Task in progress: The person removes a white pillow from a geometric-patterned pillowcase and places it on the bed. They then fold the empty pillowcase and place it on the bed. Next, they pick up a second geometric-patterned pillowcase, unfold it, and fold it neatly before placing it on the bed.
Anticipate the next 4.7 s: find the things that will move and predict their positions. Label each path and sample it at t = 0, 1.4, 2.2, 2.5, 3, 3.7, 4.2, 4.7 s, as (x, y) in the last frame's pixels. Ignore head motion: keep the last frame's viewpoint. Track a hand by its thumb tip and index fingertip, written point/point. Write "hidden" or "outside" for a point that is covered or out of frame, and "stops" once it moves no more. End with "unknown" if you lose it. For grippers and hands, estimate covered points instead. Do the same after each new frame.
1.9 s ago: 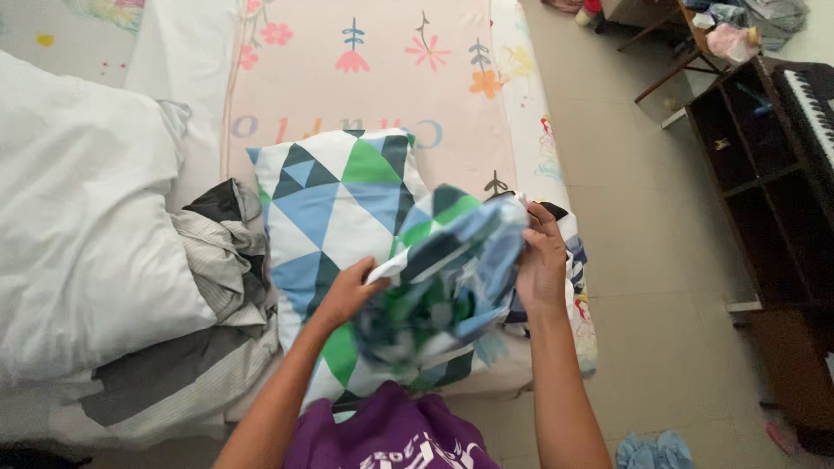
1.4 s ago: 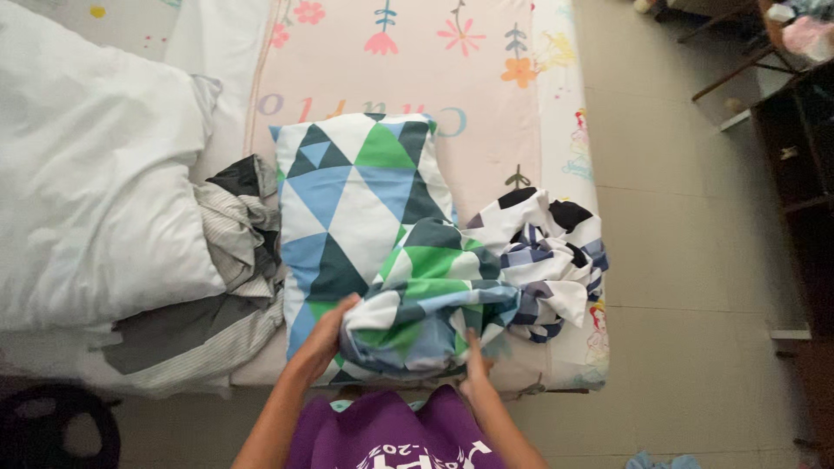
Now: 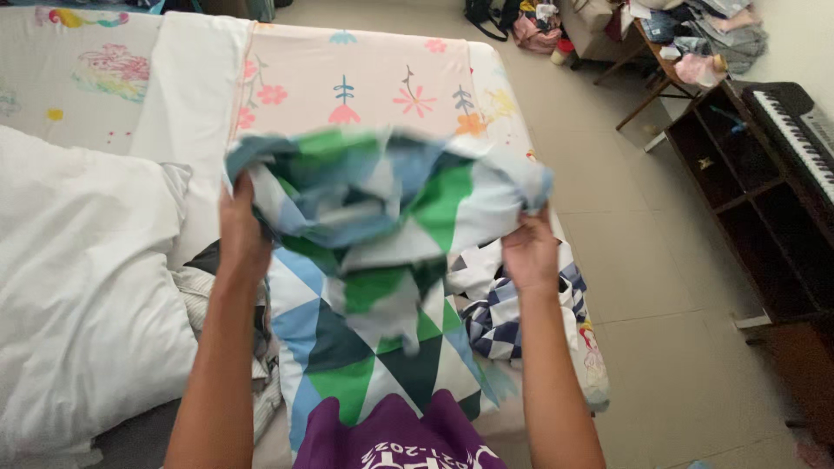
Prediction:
green and blue triangle-patterned pillowcase: (388, 215) (349, 287) (188, 349) (233, 348) (231, 351) (276, 331) (307, 294) (258, 243)
left hand: (248, 178)/(264, 168) (276, 338)/(267, 332) outside/(9, 399) (111, 455)/(98, 438) (77, 419)/(106, 412) (126, 368)/(153, 357) (241, 378)/(243, 363) (174, 311)/(154, 292)
right hand: (523, 220)/(539, 189) (424, 288)/(419, 288) (308, 253)/(294, 251) (322, 239)/(305, 238) (333, 280)/(328, 270) (357, 314)/(352, 333) (364, 207)/(349, 203) (401, 220)/(379, 216)

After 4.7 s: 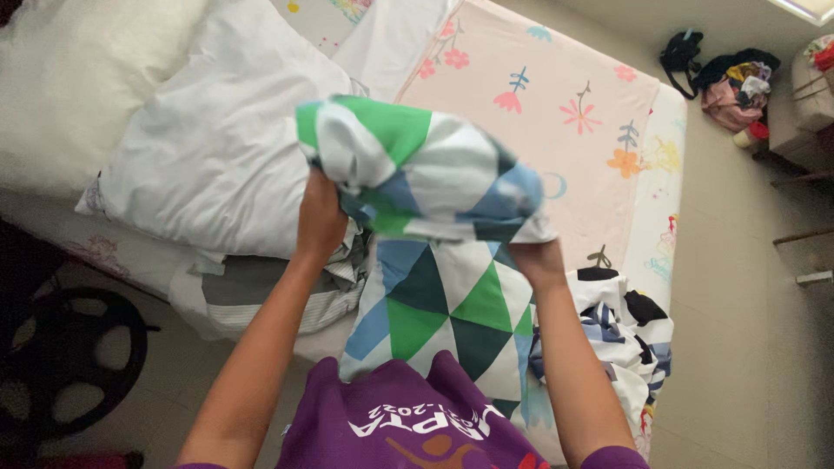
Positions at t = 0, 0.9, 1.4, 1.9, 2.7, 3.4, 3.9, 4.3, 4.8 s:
green and blue triangle-patterned pillowcase: (424, 172) (415, 255) (420, 252) (405, 255) (429, 269) (426, 286) (479, 201) (531, 151) (454, 255)
left hand: (344, 192)/(340, 169) (297, 294)/(303, 298) (322, 281)/(308, 276) (289, 273)/(301, 280) (319, 293)/(336, 273) (311, 341)/(313, 355) (417, 146)/(418, 120) (383, 133)/(395, 136) (320, 308)/(333, 299)
right hand: (543, 213)/(525, 200) (532, 335)/(534, 321) (526, 366)/(519, 347) (511, 340)/(506, 333) (556, 348)/(548, 352) (525, 364)/(509, 370) (593, 226)/(594, 211) (675, 274)/(674, 248) (545, 382)/(544, 358)

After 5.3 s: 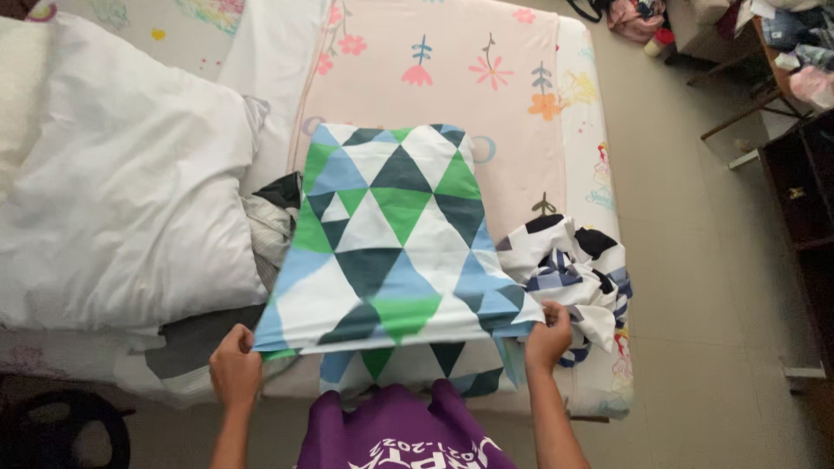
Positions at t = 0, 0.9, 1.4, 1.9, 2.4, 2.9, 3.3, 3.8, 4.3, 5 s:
green and blue triangle-patterned pillowcase: (394, 248) (394, 255) (394, 231) (394, 204) (390, 206) (392, 191) (402, 218) (404, 282) (403, 278) (410, 233)
left hand: (251, 353)/(254, 346) (279, 373)/(266, 362) (267, 236)/(273, 244) (298, 207)/(284, 206) (315, 242)/(327, 263) (285, 222)/(293, 220) (273, 246)/(284, 236) (286, 357)/(279, 356) (284, 326)/(271, 322) (339, 170)/(323, 165)
right hand: (538, 313)/(539, 305) (513, 368)/(504, 350) (519, 252)/(520, 256) (489, 211)/(490, 213) (471, 245)/(474, 255) (496, 227)/(497, 223) (540, 255)/(539, 245) (511, 366)/(509, 358) (523, 353)/(517, 356) (522, 217)/(521, 221)

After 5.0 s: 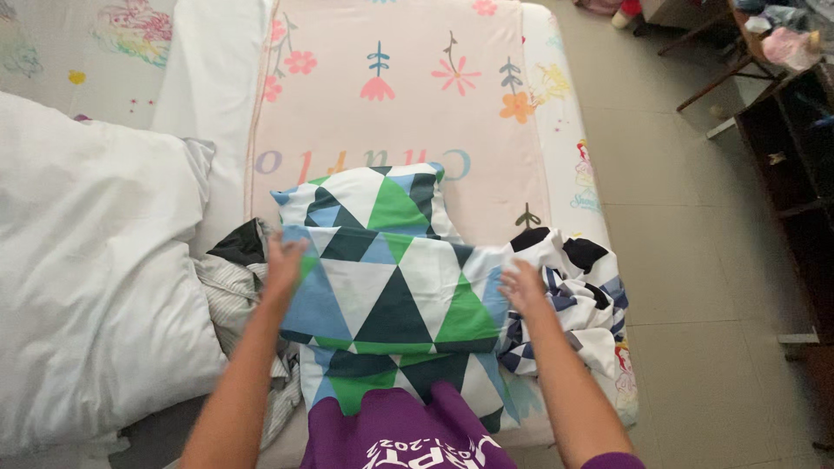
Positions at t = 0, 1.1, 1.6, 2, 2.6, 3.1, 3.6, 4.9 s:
green and blue triangle-patterned pillowcase: (394, 292) (390, 289) (362, 285) (360, 295) (388, 268) (399, 217) (387, 282) (431, 336)
left hand: (303, 242)/(285, 234) (294, 311)/(293, 319) (332, 336)/(318, 316) (300, 328)/(313, 325) (368, 297)/(369, 289) (357, 260)/(345, 228) (335, 334)/(313, 328) (398, 353)/(403, 354)
right hand: (515, 258)/(513, 258) (507, 299)/(500, 299) (419, 279)/(413, 254) (339, 359)/(335, 318) (446, 304)/(450, 281) (478, 252)/(475, 228) (451, 348)/(451, 320) (503, 389)/(483, 374)

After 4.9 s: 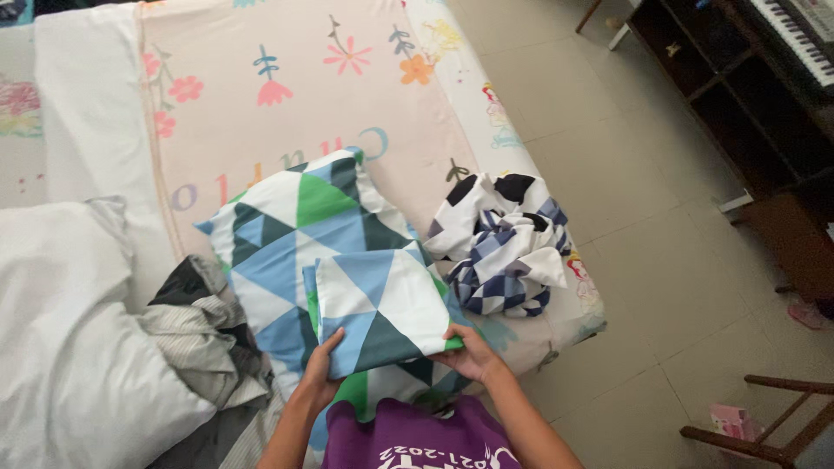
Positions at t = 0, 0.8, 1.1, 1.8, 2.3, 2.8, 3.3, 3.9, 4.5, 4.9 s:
green and blue triangle-patterned pillowcase: (380, 307) (479, 218) (472, 150) (454, 135) stops
navy, black and white checkered pillowcase: (506, 261) (506, 261) (506, 261) (516, 250) (535, 235) (461, 268) (413, 327) (390, 332) (378, 325) (357, 302)
left hand: (342, 331)/(353, 331) (450, 217)/(449, 224) (454, 145)/(440, 140) (493, 264)/(484, 267) (512, 263)/(483, 246) (428, 262)/(431, 257) (369, 356)/(370, 395) (335, 352)/(320, 354) (305, 323)/(343, 313) (238, 295)/(260, 312)
right hand: (447, 332)/(430, 325) (546, 186)/(533, 179) (542, 127)/(535, 117) (537, 262)/(541, 242) (549, 214)/(539, 206) (497, 250)/(483, 237) (464, 272)/(460, 265) (421, 279)/(415, 258) (411, 346)/(405, 297) (454, 243)/(447, 250)

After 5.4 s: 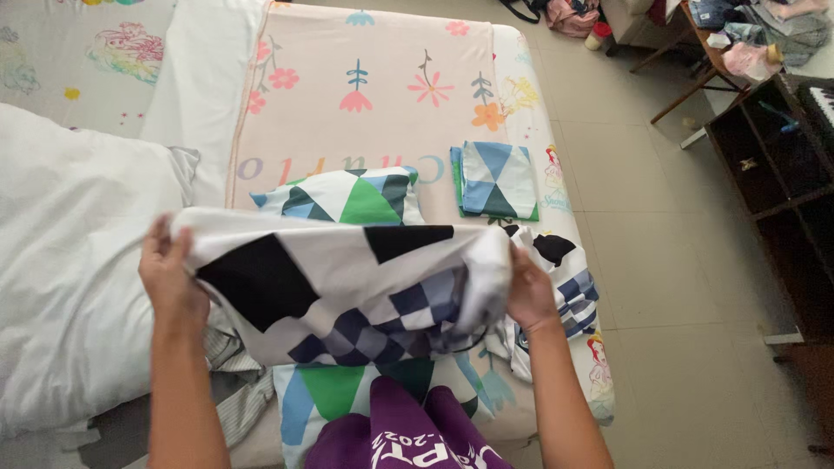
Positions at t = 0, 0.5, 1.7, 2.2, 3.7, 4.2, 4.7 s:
navy, black and white checkered pillowcase: (349, 287) (353, 287) (410, 276) (392, 308) (381, 326) (385, 319) (372, 316)
left hand: (192, 231)/(177, 226) (432, 324)/(405, 287) (309, 286)/(301, 276) (296, 305)/(314, 309) (310, 395)/(302, 367) (295, 325)/(262, 311) (295, 344)/(312, 344)
right hand: (523, 249)/(497, 239) (444, 292)/(433, 239) (529, 268)/(531, 253) (522, 267)/(532, 257) (504, 343)/(502, 341) (508, 298)/(502, 286) (452, 336)/(458, 321)

